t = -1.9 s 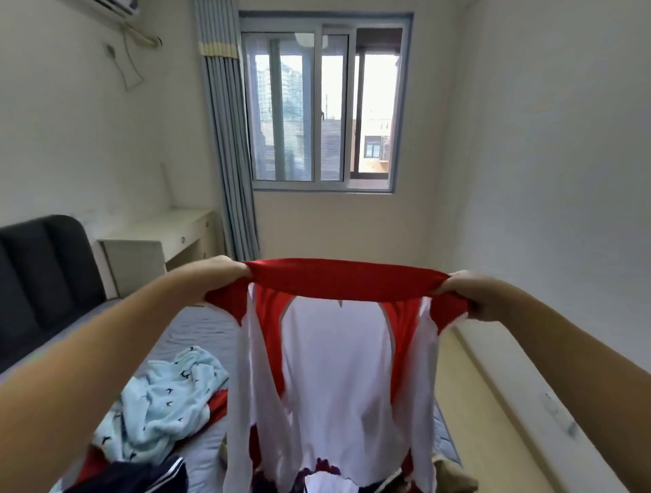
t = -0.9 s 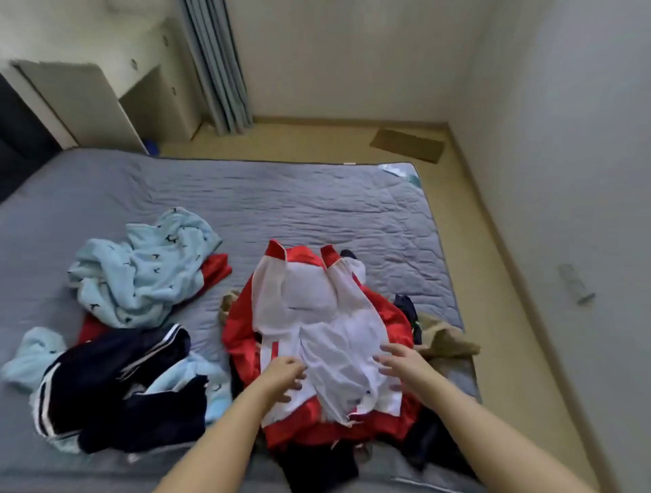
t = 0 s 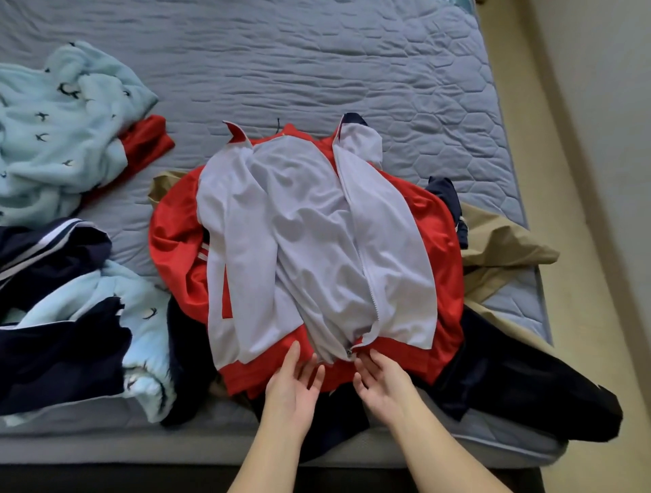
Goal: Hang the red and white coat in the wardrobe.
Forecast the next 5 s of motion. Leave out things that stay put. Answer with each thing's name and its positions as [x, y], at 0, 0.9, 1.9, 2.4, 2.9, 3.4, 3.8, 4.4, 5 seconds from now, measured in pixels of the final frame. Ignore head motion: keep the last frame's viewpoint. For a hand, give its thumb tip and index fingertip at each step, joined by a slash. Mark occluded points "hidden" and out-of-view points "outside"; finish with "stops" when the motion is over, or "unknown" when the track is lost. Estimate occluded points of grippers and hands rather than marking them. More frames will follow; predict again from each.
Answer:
red and white zip jacket: [305, 254] [308, 269] [294, 276] [292, 281] [294, 285] [293, 274] [280, 264] [286, 224] [289, 241]
left hand: [306, 345]/[304, 346] [300, 349]/[299, 352] [325, 360]/[321, 348] [325, 361]/[324, 357] [332, 371]/[335, 364] [317, 363]/[303, 390] [304, 394]/[283, 432] [306, 322]/[294, 340] [278, 349]/[268, 359]
right hand: [363, 353]/[361, 350] [352, 338]/[356, 339] [344, 378]/[341, 373] [341, 383]/[339, 376] [345, 380]/[344, 374] [328, 373]/[323, 386] [336, 340]/[332, 349] [322, 306]/[315, 317] [320, 300]/[312, 307]

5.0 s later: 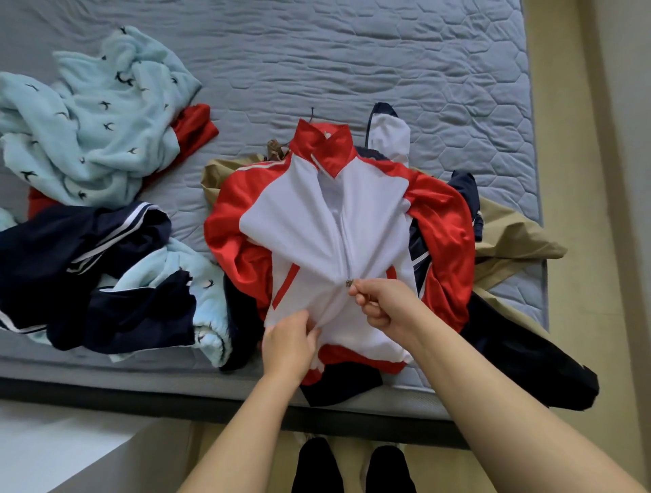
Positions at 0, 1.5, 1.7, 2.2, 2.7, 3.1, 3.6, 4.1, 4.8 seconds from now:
red and white zip jacket: [339, 249] [343, 283] [352, 284] [341, 286] [325, 284] [323, 299] [322, 381] hidden hidden
left hand: [318, 322]/[310, 328] [308, 262]/[312, 262] [334, 283]/[326, 278] [314, 304]/[316, 290] [291, 323]/[302, 290] [281, 296]/[293, 295] [177, 413]/[203, 381] unknown
right hand: [354, 287]/[349, 293] [345, 307]/[341, 318] [341, 317]/[338, 332] [360, 305]/[356, 302] [307, 285]/[329, 274] [342, 298]/[341, 295] [440, 343]/[410, 308] unknown

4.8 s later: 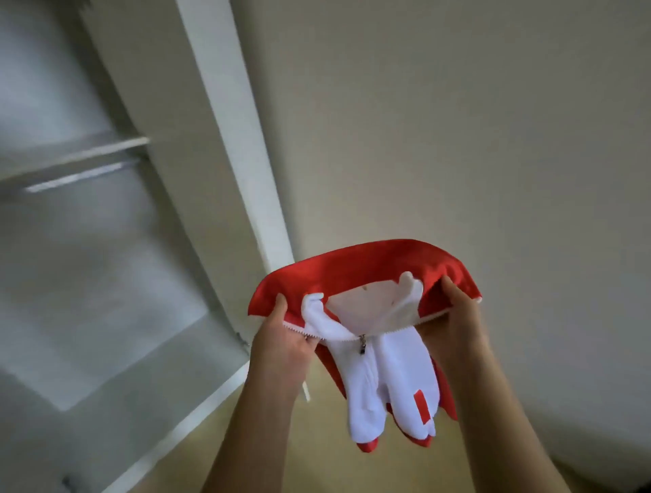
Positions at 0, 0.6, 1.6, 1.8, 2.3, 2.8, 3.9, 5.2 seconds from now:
red and white zip jacket: [371, 330] [61, 349] outside outside outside outside [21, 332] [90, 304]
white wire hanger: hidden hidden hidden hidden outside outside [41, 245] [99, 277]
left hand: [287, 293]/[311, 296] outside outside outside outside outside outside [5, 289]/[8, 288]
right hand: [434, 279]/[416, 273] [112, 276]/[110, 277] outside outside outside outside [61, 249]/[54, 253] [118, 270]/[128, 276]

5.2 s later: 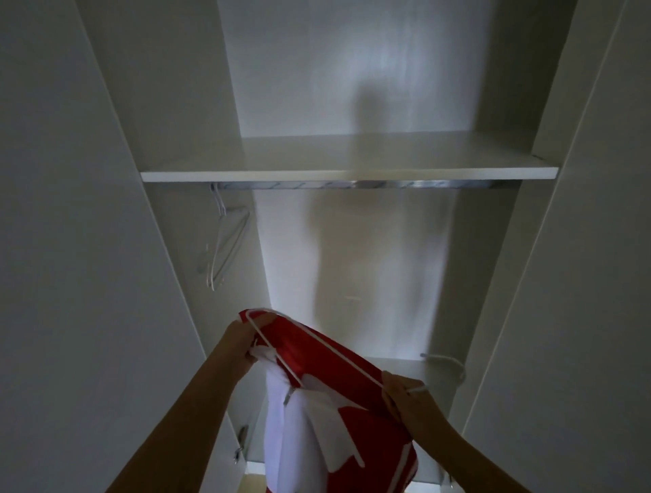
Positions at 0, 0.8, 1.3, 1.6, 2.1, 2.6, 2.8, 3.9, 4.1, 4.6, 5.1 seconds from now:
red and white zip jacket: [325, 412] [318, 406] [320, 412] [326, 423] [346, 432] [376, 433] [375, 427] [371, 429] [365, 424] [360, 378] [376, 315]
white wire hanger: [356, 371] [358, 371] [361, 387] [368, 396] [383, 390] [403, 378] [405, 376] [376, 368] [370, 351] [362, 293] [392, 257]
left hand: [272, 317]/[274, 322] [272, 288]/[265, 292] [275, 300]/[254, 318] [288, 305]/[267, 325] [289, 314]/[287, 333] [285, 318]/[277, 327] [305, 336]/[301, 362] [320, 332]/[314, 336] [336, 320]/[329, 320] [334, 296]/[330, 287] [352, 264]/[349, 267]
right hand: [382, 373]/[391, 408] [385, 383]/[386, 412] [374, 388]/[400, 426] [379, 397]/[365, 407] [404, 395]/[393, 412] [429, 378]/[412, 383] [430, 376]/[412, 381] [377, 364]/[374, 374] [360, 344]/[359, 351] [363, 302]/[348, 299] [393, 259]/[394, 270]

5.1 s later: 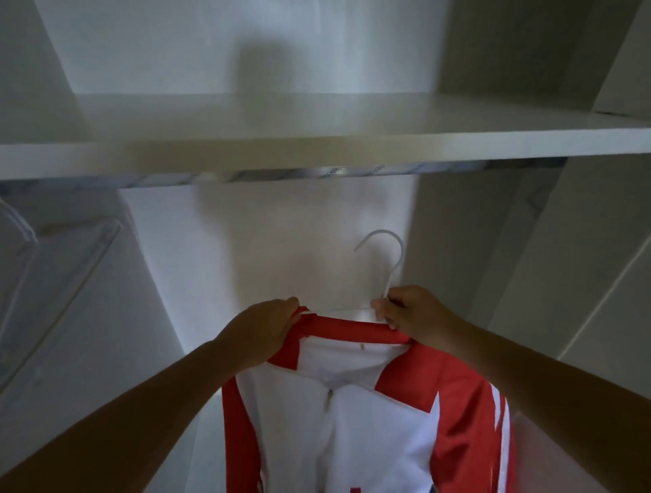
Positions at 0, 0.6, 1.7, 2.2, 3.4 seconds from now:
red and white zip jacket: [361, 412] [354, 301] [356, 325] [374, 324] [362, 301]
white wire hanger: [382, 307] [371, 208] [372, 222] stops
left hand: [303, 313]/[297, 316] [308, 217]/[302, 217] [303, 240]/[301, 242] [358, 321]/[343, 318] [315, 213]/[320, 208]
right hand: [372, 300]/[381, 322] [372, 193]/[370, 210] [360, 303]/[358, 314] [352, 311]/[348, 319] [420, 232]/[413, 232]

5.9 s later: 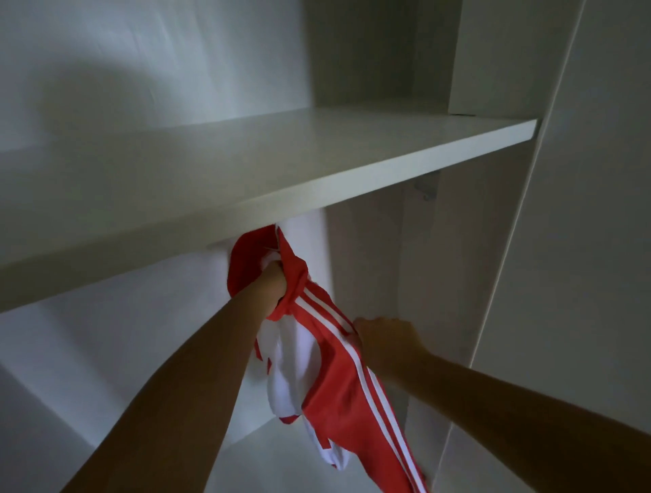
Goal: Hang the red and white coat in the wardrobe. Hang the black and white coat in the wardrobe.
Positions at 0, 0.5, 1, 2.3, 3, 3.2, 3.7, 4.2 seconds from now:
right hand: [342, 329]/[353, 326] [384, 352]/[383, 346] [382, 341]/[391, 355] unknown

